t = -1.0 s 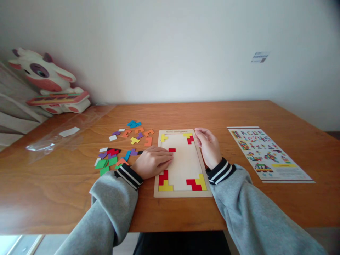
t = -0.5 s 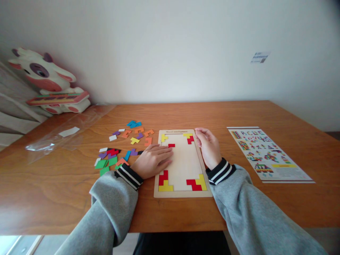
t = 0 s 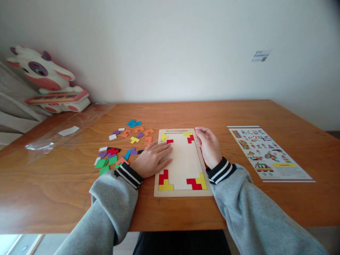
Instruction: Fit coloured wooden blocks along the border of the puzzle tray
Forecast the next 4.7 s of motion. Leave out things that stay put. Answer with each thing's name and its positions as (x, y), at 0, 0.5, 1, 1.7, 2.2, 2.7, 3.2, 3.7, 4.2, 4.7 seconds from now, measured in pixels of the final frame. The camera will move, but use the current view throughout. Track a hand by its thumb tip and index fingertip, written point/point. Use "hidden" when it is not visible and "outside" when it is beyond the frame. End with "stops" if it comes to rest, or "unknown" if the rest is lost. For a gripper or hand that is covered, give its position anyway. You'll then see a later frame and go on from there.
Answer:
left hand: (171, 160)/(174, 150) (170, 159)/(172, 147) (169, 157)/(170, 147) (168, 155)/(168, 145) (162, 148)/(159, 142) (161, 148)/(160, 142) (130, 137)/(130, 136) (147, 156)/(144, 149) (152, 157)/(152, 153) (149, 156)/(152, 149)
right hand: (196, 130)/(196, 130) (195, 130)/(196, 131) (195, 130)/(196, 131) (194, 130)/(195, 131) (193, 137)/(194, 131) stops

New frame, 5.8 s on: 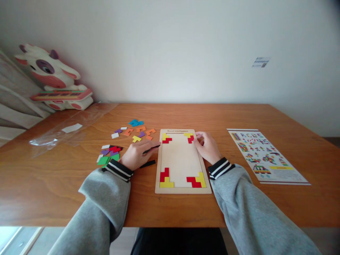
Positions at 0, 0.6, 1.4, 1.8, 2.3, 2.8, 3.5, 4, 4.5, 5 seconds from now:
black wooden bar: (152, 148) (165, 157) (162, 162) (162, 161) (160, 166) (158, 167) (163, 159) stops
black wooden bar: (146, 150) (146, 150) (146, 150) (146, 150) (146, 150) (146, 150) (148, 150) (147, 151) (162, 165) (183, 183)
left hand: (157, 148)/(161, 145) (168, 153)/(168, 150) (162, 157)/(168, 157) (161, 157)/(168, 156) (172, 174)/(171, 166) (167, 172)/(171, 165) (153, 150)/(154, 147) (149, 151)/(153, 145) (178, 177)/(184, 177) (182, 190)/(185, 184)

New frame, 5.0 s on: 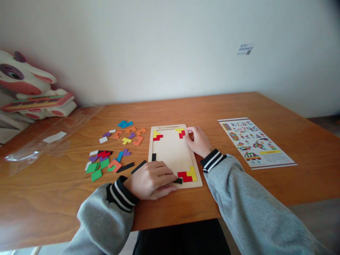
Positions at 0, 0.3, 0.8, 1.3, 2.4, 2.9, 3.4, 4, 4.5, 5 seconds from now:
black wooden bar: (139, 167) (139, 167) (139, 167) (139, 167) (140, 162) (142, 156) (141, 147) (141, 147) (142, 152) (156, 146)
left hand: (175, 188)/(178, 181) (174, 183)/(176, 177) (166, 176)/(179, 174) (168, 179)/(185, 175) (135, 164)/(140, 162) (143, 157)/(145, 155) (137, 150)/(143, 146) (145, 148)/(143, 146) (143, 155)/(143, 147) (156, 149)/(154, 149)
right hand: (187, 135)/(186, 131) (187, 135)/(186, 131) (187, 135)/(185, 132) (187, 135)/(185, 132) (186, 133)/(186, 129) (186, 133)/(186, 130) (186, 133)/(186, 130) (186, 133)/(186, 130) (186, 133)/(186, 130) (178, 137)/(178, 133)

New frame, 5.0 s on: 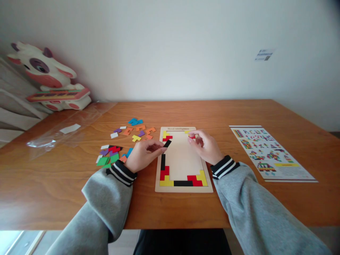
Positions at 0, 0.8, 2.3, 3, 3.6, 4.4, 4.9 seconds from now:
black wooden bar: (166, 146) (197, 146) (195, 144) stops
left hand: (166, 149)/(164, 149) (168, 153)/(169, 154) (167, 154)/(170, 153) (147, 141)/(142, 134) (134, 136)/(132, 134) (129, 167)/(136, 163) (126, 166)/(133, 160)
right hand: (189, 139)/(189, 135) (202, 150)/(200, 150) (197, 145)/(195, 141) stops

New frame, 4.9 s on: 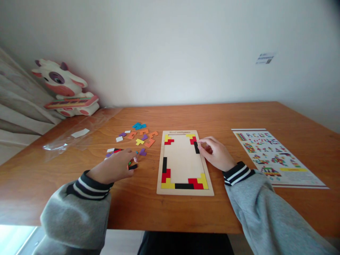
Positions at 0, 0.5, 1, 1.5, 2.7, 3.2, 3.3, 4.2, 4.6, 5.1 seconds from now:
black wooden bar: (133, 167) (139, 157) (168, 141) (170, 145) (174, 150) (177, 149) (178, 149) (178, 145) (177, 149) (173, 156)
left hand: (130, 168)/(136, 163) (140, 158)/(144, 157) (165, 140)/(167, 137) (167, 147)/(169, 147) (171, 152)/(173, 146) (171, 153)/(173, 147) (171, 153)/(173, 147) (171, 153)/(173, 148) (171, 152)/(172, 146) (176, 159)/(176, 153)
right hand: (199, 146)/(197, 144) (200, 146)/(197, 144) (201, 144)/(199, 142) (196, 135)/(194, 134) (180, 151)/(176, 151) (181, 151)/(178, 149) (181, 150)/(179, 148) (184, 147)/(180, 146) (182, 150)/(179, 150) (178, 157)/(176, 156)

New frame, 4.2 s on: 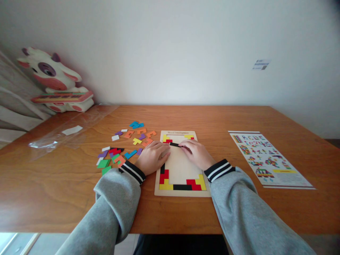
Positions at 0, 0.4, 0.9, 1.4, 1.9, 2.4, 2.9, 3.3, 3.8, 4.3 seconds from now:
red Z-shaped wooden block: (168, 142) (168, 142) (170, 144) (170, 144) (173, 146) (176, 147) (178, 149) (179, 149) (176, 148) (178, 140)
black wooden bar: (176, 145) (175, 149) (171, 157) stops
left hand: (169, 153)/(172, 148) (169, 153)/(170, 147) (174, 159)/(175, 153) (169, 149)/(171, 148) (171, 149)/(173, 147) (172, 150)/(174, 149) (173, 150)/(173, 149) (173, 151)/(173, 148) (170, 149)/(173, 149) (166, 147)/(169, 146)
right hand: (182, 147)/(178, 147) (180, 150)/(177, 151) (176, 157)/(174, 157) (176, 153)/(176, 154) (177, 153)/(176, 154) (174, 149)/(175, 147) (173, 151)/(176, 144) (175, 152)/(176, 146) (176, 149)/(176, 149) (180, 141)/(177, 141)

